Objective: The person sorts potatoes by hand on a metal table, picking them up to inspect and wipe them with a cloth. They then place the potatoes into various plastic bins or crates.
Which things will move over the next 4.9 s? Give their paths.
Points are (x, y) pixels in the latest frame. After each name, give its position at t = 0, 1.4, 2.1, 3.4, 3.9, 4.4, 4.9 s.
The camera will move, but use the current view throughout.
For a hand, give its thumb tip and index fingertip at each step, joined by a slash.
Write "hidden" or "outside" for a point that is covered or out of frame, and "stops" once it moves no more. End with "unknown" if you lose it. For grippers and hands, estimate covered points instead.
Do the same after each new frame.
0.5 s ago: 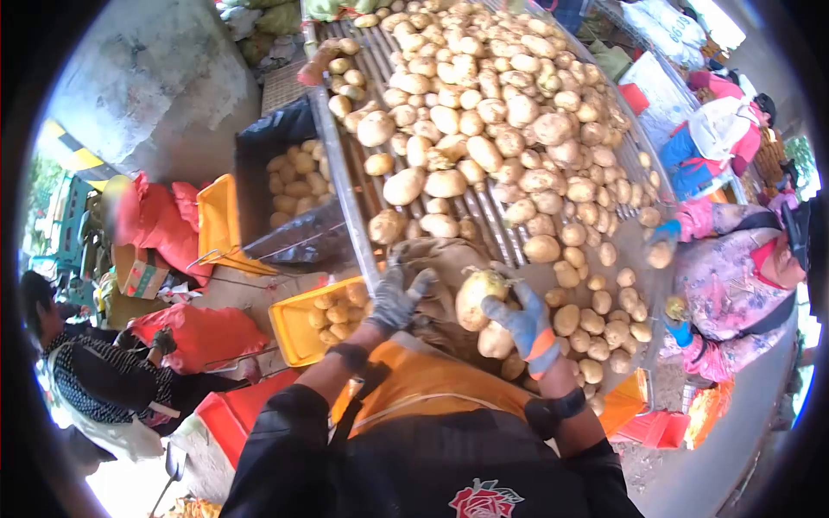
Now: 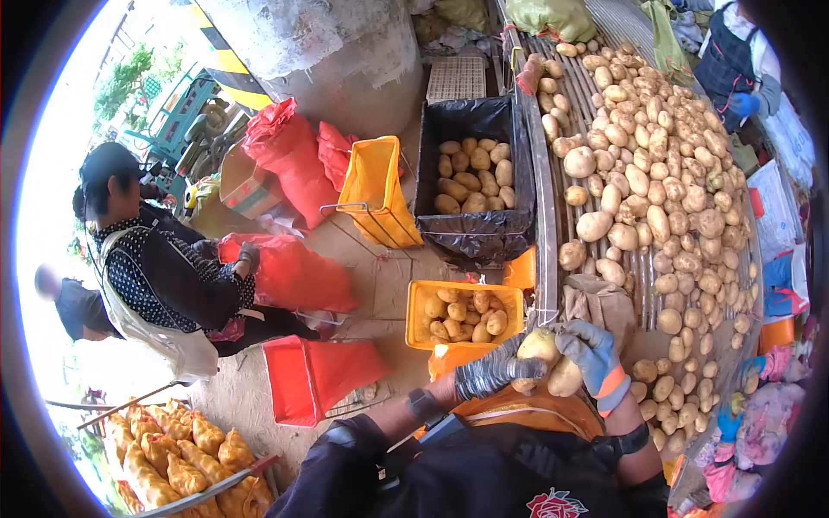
pair of large potatoes: (547, 360) (520, 369) (512, 379) (488, 354) (476, 321) hidden hidden
left hand: (545, 365)/(559, 339) (512, 382)/(526, 349) (494, 389)/(514, 368) (494, 331)/(507, 338) (470, 304)/(464, 302) (596, 345)/(611, 320) (597, 345)/(606, 318)
right hand: (560, 341)/(553, 333) (539, 342)/(533, 340) (525, 359)/(534, 361) (590, 459)/(607, 445) (571, 478)/(582, 471) (625, 471)/(626, 462) (662, 392)/(674, 376)

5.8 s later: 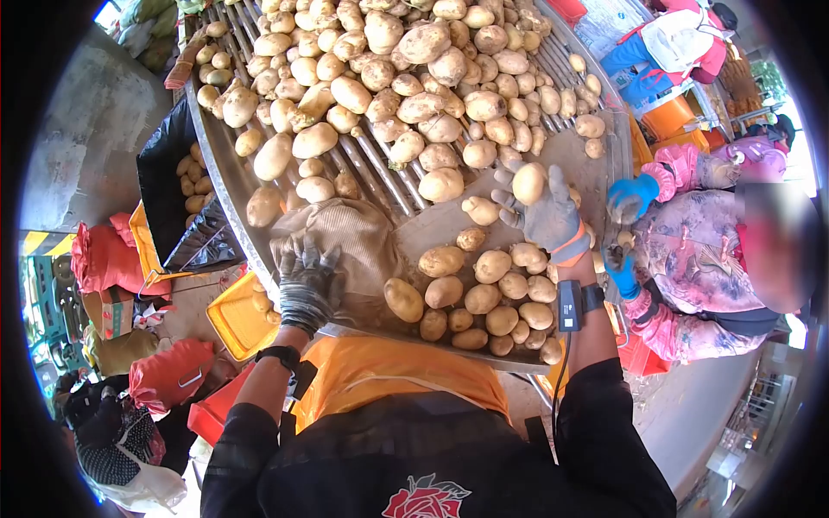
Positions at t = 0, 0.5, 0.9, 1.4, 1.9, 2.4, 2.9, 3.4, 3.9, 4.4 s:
pair of yellow potatoes: (528, 183) (456, 140) (471, 217) (490, 331) (300, 342) (227, 369) (215, 373) (239, 319) (288, 271) (292, 264)
left hand: (338, 281)/(332, 248) (341, 280)/(335, 249) (339, 279)/(334, 248) (336, 278)/(332, 246) (272, 290)/(324, 297) (204, 348)/(228, 338) (194, 347)/(216, 337) (217, 294)/(239, 283) (275, 236)/(296, 233) (287, 226)/(300, 233)
right hand: (530, 166)/(505, 170) (405, 151)/(395, 139) (480, 188)/(447, 194) (529, 305)/(488, 295) (308, 339)/(294, 306) (358, 301)/(355, 268) (358, 298)/(355, 266) (361, 299)/(361, 266) (364, 308)/(366, 264) (281, 134)/(290, 98)

